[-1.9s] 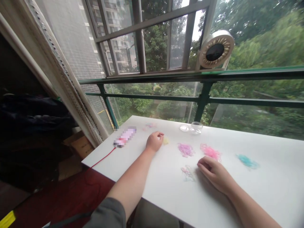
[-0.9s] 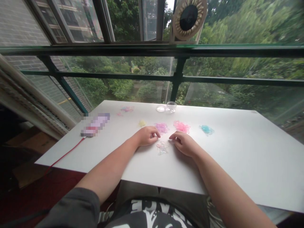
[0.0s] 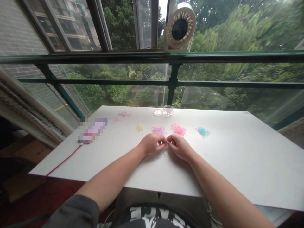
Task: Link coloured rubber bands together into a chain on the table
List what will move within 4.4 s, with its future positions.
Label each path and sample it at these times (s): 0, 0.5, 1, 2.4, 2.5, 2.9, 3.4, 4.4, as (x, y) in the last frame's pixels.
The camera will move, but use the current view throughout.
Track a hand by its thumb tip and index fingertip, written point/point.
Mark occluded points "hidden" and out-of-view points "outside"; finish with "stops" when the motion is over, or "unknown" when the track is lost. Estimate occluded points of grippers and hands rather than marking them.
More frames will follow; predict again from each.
left hand: (165, 145)/(167, 144) (164, 144)/(165, 142) (162, 140)/(162, 140) (153, 133)/(154, 134) (154, 137)/(156, 138) (157, 145)/(160, 145) (162, 147)/(162, 146) (161, 144)/(162, 144)
right hand: (169, 143)/(167, 143) (169, 143)/(168, 137) (172, 140)/(169, 137) (167, 149)/(164, 150) (167, 149)/(165, 150) (169, 147)/(166, 148) stops

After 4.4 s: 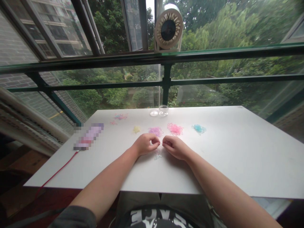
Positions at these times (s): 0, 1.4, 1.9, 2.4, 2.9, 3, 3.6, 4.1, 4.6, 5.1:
left hand: (158, 144)/(159, 145) (135, 129)/(135, 127) (162, 147)/(162, 145) (160, 143)/(160, 143) (158, 142)/(159, 143) (157, 142)/(158, 143) (158, 143)/(158, 144) (158, 144)/(159, 144) (157, 142)/(157, 143) (158, 144)/(159, 147)

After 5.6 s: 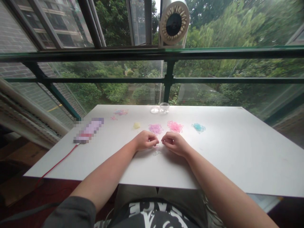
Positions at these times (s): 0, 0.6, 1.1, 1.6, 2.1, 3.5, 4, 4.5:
left hand: (158, 142)/(158, 145) (154, 137)/(156, 141) (156, 142)/(157, 143) (153, 135)/(152, 137) (157, 141)/(157, 142) (155, 143)/(157, 143) stops
right hand: (165, 143)/(163, 142) (165, 142)/(163, 143) (165, 143)/(164, 143) (165, 143)/(164, 143) (164, 140)/(162, 141) (181, 127)/(180, 130) (184, 126)/(180, 124) (184, 128)/(179, 125)

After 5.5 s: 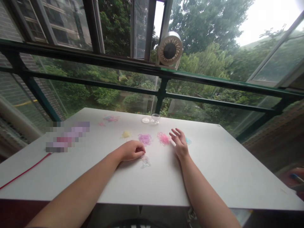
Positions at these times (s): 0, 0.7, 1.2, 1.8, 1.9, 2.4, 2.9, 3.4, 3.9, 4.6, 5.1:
left hand: (143, 154)/(144, 155) (143, 156)/(144, 156) (146, 156)/(146, 156) (147, 155)/(145, 153) (146, 155)/(145, 153) (148, 156)/(146, 154) (148, 157)/(147, 152) (147, 153)/(151, 146) (147, 152)/(146, 146) stops
right hand: (176, 136)/(176, 130) (153, 154)/(151, 155) (150, 155)/(149, 156) (152, 154)/(151, 156) (152, 154)/(151, 156) (151, 154)/(150, 157) (152, 153)/(152, 156) (152, 152)/(153, 155) (151, 153)/(150, 153) (152, 154)/(151, 154) (154, 152)/(153, 153)

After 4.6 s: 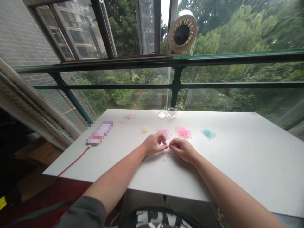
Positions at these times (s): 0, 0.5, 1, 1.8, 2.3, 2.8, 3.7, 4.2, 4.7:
left hand: (167, 148)/(165, 142) (166, 147)/(164, 141) (166, 147)/(165, 143) (159, 138)/(159, 136) (161, 137)/(161, 136) (157, 135)/(158, 134) (162, 153)/(164, 152) stops

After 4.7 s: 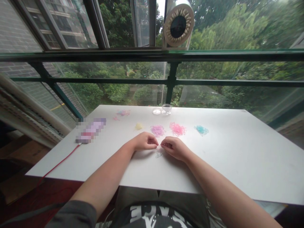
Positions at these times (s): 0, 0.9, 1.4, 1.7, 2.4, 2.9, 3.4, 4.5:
right hand: (164, 147)/(162, 148) (165, 144)/(163, 142) (164, 144)/(163, 145) (163, 145)/(162, 144) (167, 141)/(167, 144) (165, 144)/(163, 144) stops

